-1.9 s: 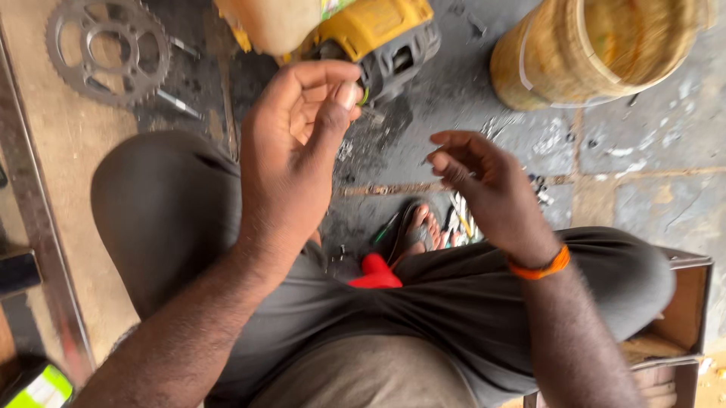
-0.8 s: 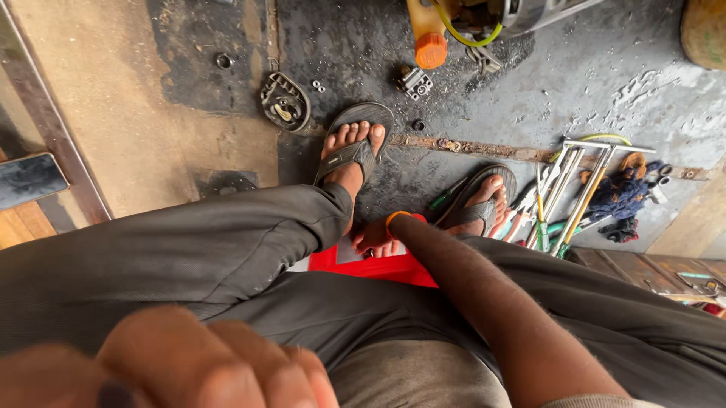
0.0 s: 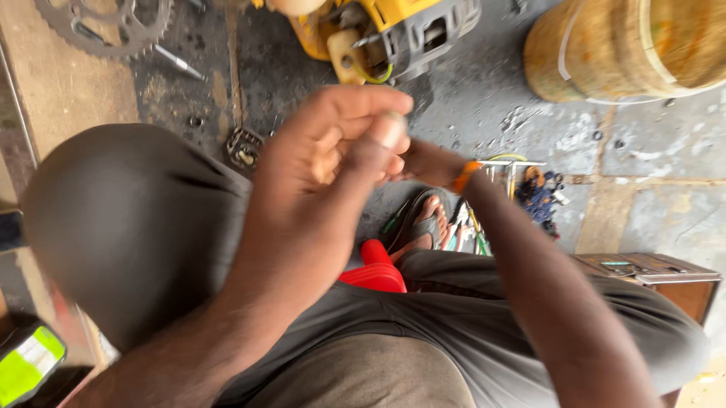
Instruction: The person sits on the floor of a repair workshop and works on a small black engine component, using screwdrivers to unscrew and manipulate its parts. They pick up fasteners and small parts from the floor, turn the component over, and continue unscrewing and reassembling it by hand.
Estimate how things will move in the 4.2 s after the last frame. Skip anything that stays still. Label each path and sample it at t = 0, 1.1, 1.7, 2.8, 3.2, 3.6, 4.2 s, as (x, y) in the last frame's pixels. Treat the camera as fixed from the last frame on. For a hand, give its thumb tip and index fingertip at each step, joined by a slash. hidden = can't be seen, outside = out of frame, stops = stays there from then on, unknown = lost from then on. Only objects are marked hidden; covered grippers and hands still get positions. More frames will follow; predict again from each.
left hand: (399, 126)/(410, 100) (437, 175)/(424, 175) (448, 193)/(441, 165) (442, 194)/(435, 174) (440, 184)/(428, 176) (446, 194)/(443, 166) (434, 183)/(423, 171)
right hand: (383, 173)/(368, 156) (443, 217)/(447, 173) (467, 210)/(451, 177) (464, 210)/(452, 174) (461, 207)/(454, 169) (467, 204)/(454, 174) (451, 212)/(449, 175)

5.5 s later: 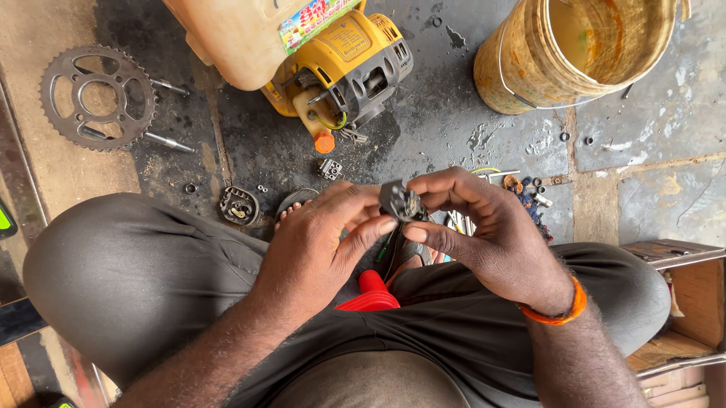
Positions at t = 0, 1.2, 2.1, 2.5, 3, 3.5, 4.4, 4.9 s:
left hand: (388, 225)/(382, 207) (384, 219)/(386, 223) (387, 220)/(377, 203) (383, 208)/(372, 203) (388, 221)/(379, 197) (388, 219)/(374, 208) (383, 216)/(370, 211) (388, 216)/(382, 196)
right hand: (415, 237)/(409, 194) (412, 232)/(400, 206) (417, 224)/(408, 192) (417, 218)/(408, 186) (422, 221)/(412, 191) (420, 228)/(412, 196) (414, 234)/(407, 199) (420, 220)/(409, 192)

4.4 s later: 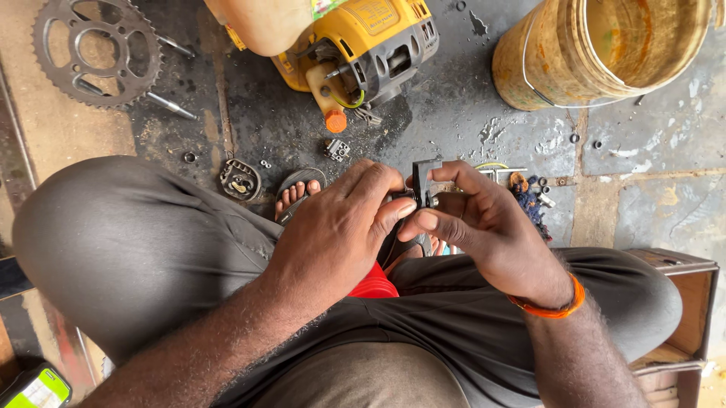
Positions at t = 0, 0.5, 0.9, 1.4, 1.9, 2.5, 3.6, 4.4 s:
small black engine component: (423, 185) (425, 181) (423, 184) (424, 183) (411, 203) (364, 201) (345, 79) (327, 88)
yellow screwdriver with dark handle: hidden hidden hidden hidden hidden hidden (702, 232) (423, 186)
left hand: (403, 201)/(388, 195) (409, 201)/(404, 180) (409, 203)/(395, 196) (397, 191)/(392, 185) (398, 200)/(402, 207) (355, 178)/(396, 200) (330, 23)/(363, 67) (305, 49)/(334, 67)
right hand: (430, 222)/(425, 186) (438, 208)/(427, 179) (436, 214)/(422, 185) (421, 223)/(422, 178) (411, 241)/(414, 175) (576, 249)/(541, 204) (705, 219)/(691, 193) (471, 229)/(443, 204)

